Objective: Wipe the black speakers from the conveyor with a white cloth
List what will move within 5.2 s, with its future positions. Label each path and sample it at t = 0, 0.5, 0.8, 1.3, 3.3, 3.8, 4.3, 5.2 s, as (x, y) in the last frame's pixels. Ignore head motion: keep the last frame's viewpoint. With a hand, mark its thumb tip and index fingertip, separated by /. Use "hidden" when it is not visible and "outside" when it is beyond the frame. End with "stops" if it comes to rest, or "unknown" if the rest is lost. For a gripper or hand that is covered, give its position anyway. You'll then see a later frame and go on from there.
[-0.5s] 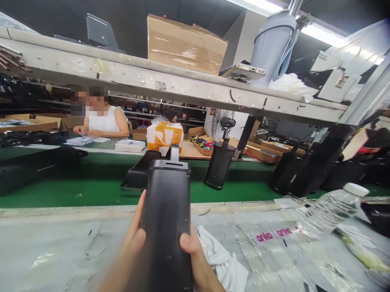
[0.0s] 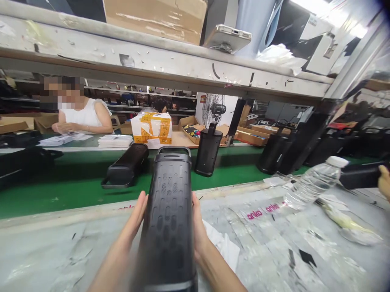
black speaker with handle: (169, 223) (170, 221) (167, 224) (171, 209) hidden hidden hidden hidden
black speaker with handle: (208, 152) (208, 152) (208, 152) (208, 152) (150, 219) (150, 217) (148, 224) (141, 225)
right hand: (190, 191)/(156, 206) (184, 191)/(151, 209) (181, 196)/(153, 205) (188, 190)/(179, 189) unknown

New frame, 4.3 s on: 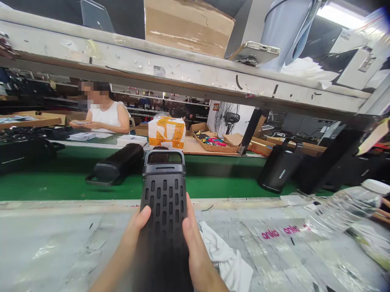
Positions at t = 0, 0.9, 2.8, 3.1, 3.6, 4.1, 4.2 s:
black speaker with handle: (163, 225) (157, 225) (185, 227) (185, 231) (178, 228) (186, 227) (187, 227)
left hand: (151, 203)/(160, 197) (135, 193)/(142, 195) unknown
right hand: (185, 217)/(187, 195) (170, 225)/(176, 200) (214, 206)/(177, 207) (212, 201)/(180, 200) (191, 207)/(177, 199) (201, 196)/(179, 199) (201, 195)/(179, 199)

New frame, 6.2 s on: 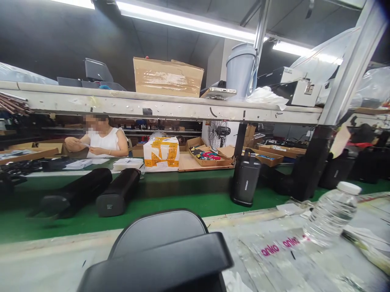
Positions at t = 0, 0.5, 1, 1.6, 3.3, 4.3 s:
black speaker with handle: hidden hidden (165, 247) (162, 231) (158, 252) (151, 201)

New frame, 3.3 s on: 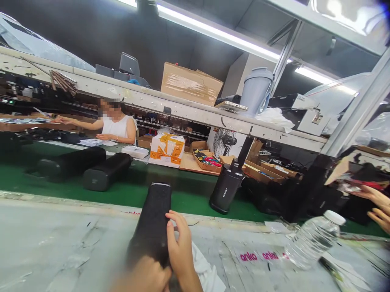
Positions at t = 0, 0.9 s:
black speaker with handle: (152, 227) (154, 185)
right hand: (171, 222)/(164, 217) (165, 227)/(155, 225)

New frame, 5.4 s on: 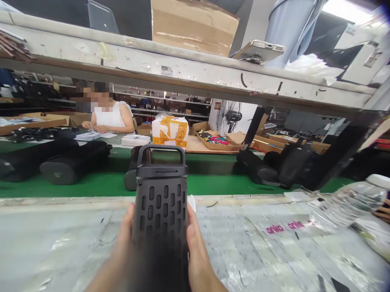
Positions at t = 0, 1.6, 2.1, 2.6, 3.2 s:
black speaker with handle: (161, 231) (170, 233) (171, 228) (170, 232) (183, 226)
right hand: (189, 217)/(177, 201) (194, 213)/(174, 204) (186, 222)/(189, 194) (196, 256)/(190, 192) (193, 217)/(194, 188)

